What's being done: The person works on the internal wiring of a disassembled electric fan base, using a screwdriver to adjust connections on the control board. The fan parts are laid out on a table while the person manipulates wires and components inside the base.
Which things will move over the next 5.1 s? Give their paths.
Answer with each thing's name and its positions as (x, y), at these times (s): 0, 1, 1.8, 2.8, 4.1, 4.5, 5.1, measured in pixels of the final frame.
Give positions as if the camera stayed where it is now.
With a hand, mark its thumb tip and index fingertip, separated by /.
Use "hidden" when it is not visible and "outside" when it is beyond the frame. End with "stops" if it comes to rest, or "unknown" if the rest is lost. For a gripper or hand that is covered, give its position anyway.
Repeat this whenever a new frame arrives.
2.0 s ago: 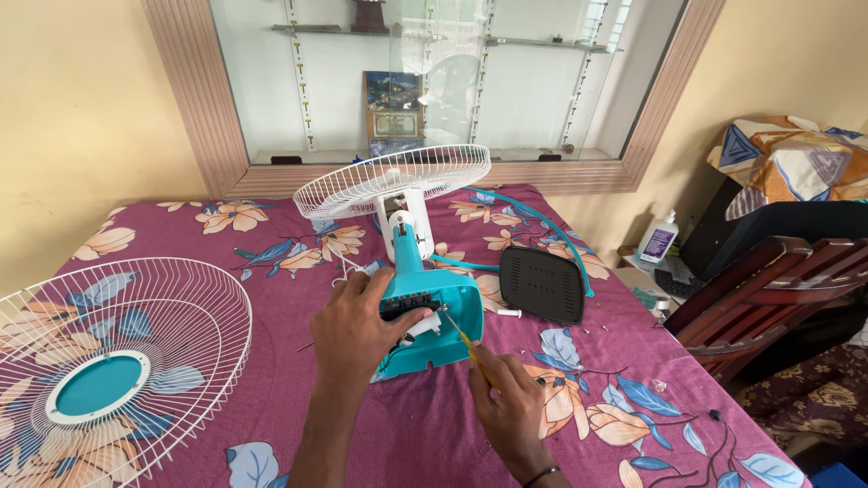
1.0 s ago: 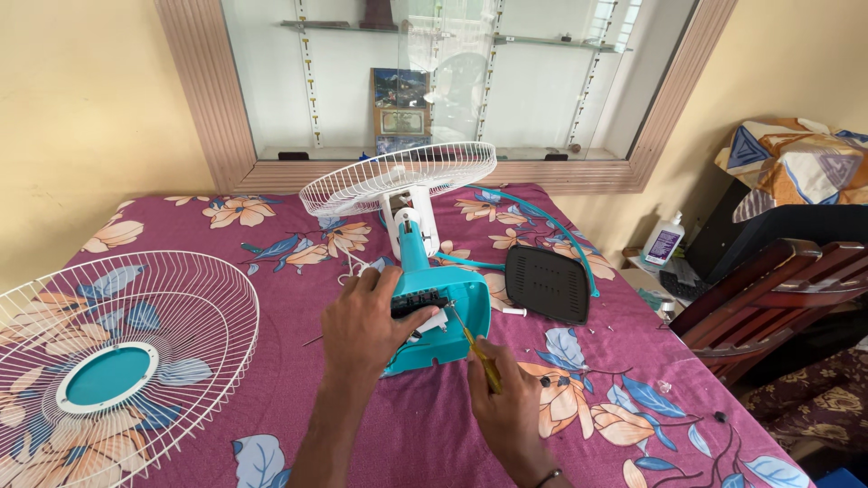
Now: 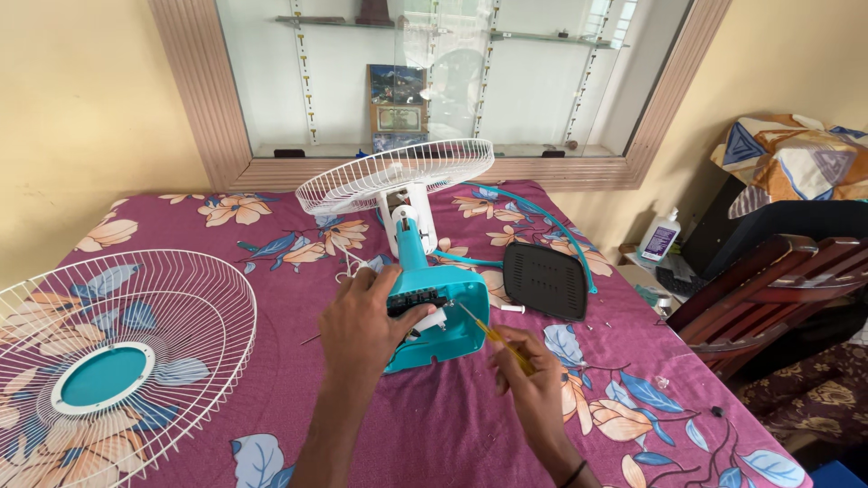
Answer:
yellow-handled screwdriver: (496, 340) (480, 344) (480, 349) (486, 347) (480, 346) (470, 352) (494, 346)
right hand: (498, 346)/(495, 329) (481, 359)/(488, 340) (478, 360)/(481, 343) (496, 355)/(488, 343) (482, 354)/(481, 346) (490, 353)/(466, 356) (492, 354)/(495, 338)

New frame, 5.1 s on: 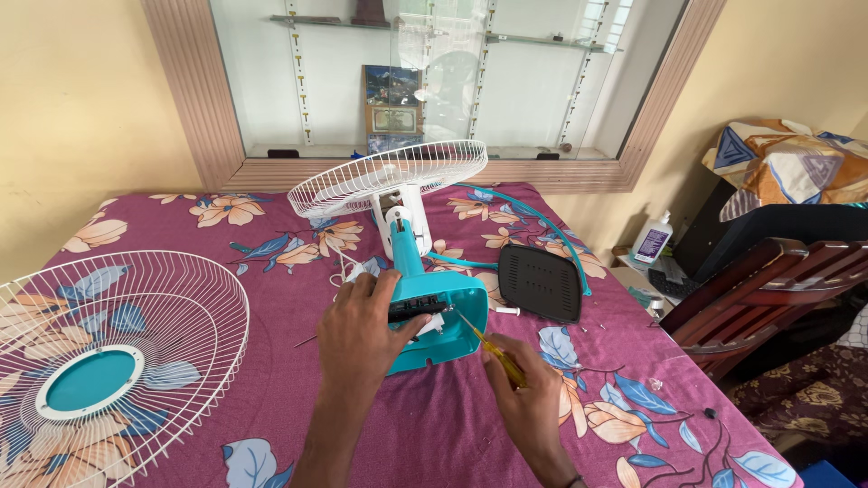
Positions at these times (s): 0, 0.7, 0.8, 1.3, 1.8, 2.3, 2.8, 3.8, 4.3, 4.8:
yellow-handled screwdriver: (490, 347) (482, 348) (482, 349) (480, 348) (470, 344) (473, 349) (475, 360) (477, 352) (471, 349) (468, 345)
right hand: (488, 356)/(491, 339) (480, 361)/(485, 340) (480, 360)/(484, 341) (479, 359)/(483, 340) (471, 362)/(475, 345) (488, 350)/(477, 356) (494, 360)/(476, 363) (475, 367)/(485, 346) (474, 366)/(480, 348) (477, 358)/(474, 360)

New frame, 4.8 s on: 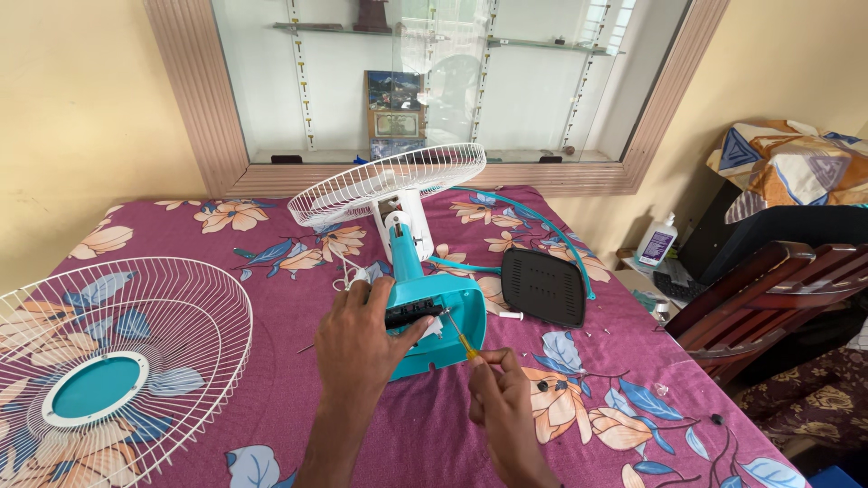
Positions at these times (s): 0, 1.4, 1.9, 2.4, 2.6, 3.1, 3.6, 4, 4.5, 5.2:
right hand: (478, 363)/(475, 365) (477, 372)/(480, 345) (477, 368)/(480, 344) (476, 361)/(475, 350) (480, 359)/(471, 354) (486, 359)/(467, 359) (484, 367)/(479, 355) (477, 374)/(479, 350) (479, 367)/(481, 341) (477, 363)/(479, 340)

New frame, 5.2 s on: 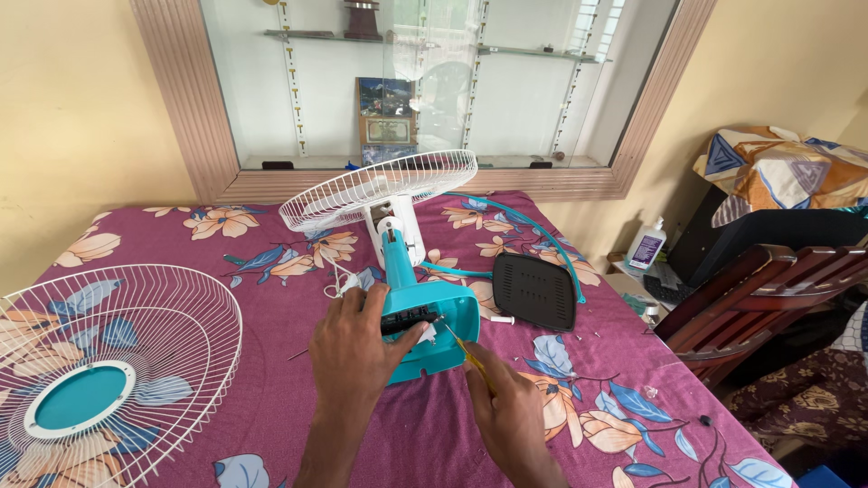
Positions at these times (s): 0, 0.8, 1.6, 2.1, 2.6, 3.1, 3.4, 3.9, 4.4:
right hand: (470, 369)/(471, 346) (481, 363)/(472, 373) (474, 370)/(473, 345) (474, 368)/(474, 341) (474, 363)/(472, 346) (486, 356)/(459, 358) (482, 362)/(468, 354) (475, 371)/(475, 346) (473, 369)/(473, 345)

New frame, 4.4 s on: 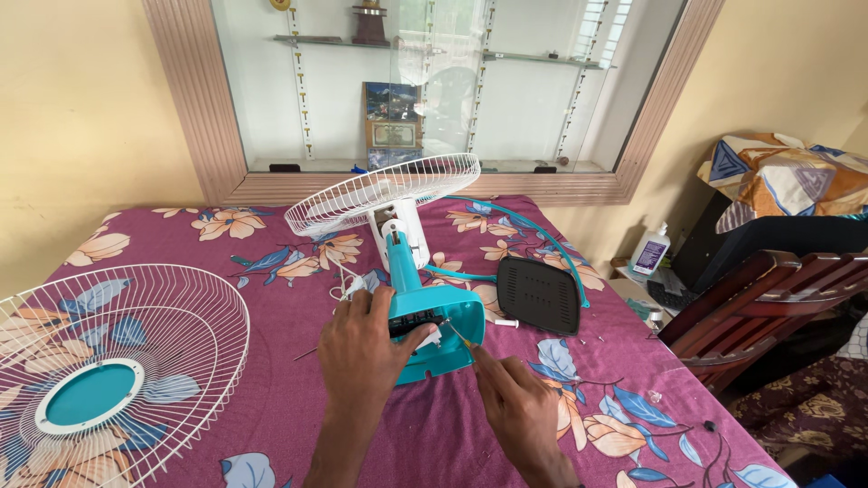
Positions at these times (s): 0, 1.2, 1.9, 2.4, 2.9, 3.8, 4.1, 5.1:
right hand: (477, 371)/(477, 347) (476, 363)/(469, 353) (487, 364)/(476, 371) (486, 372)/(486, 350) (481, 372)/(479, 349) (472, 369)/(473, 348) (476, 367)/(467, 358) (487, 365)/(483, 347)

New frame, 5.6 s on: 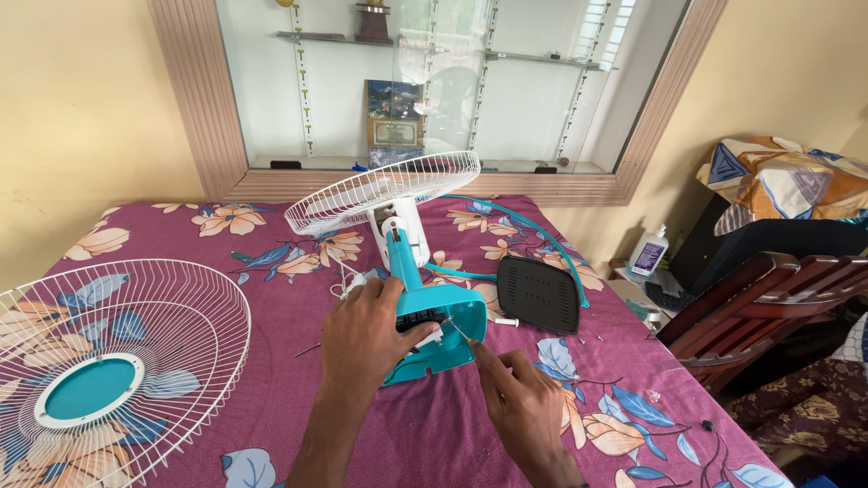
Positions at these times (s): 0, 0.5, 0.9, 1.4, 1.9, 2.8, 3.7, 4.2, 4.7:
yellow-handled screwdriver: (475, 347) (470, 346) (475, 356) (471, 354) (486, 366) (481, 358) (478, 357) (476, 355) (472, 350)
right hand: (479, 367)/(475, 343) (473, 365)/(473, 342) (473, 367)/(474, 352) (482, 358)/(476, 361) (502, 359)/(487, 369) (478, 368)/(480, 349) stops

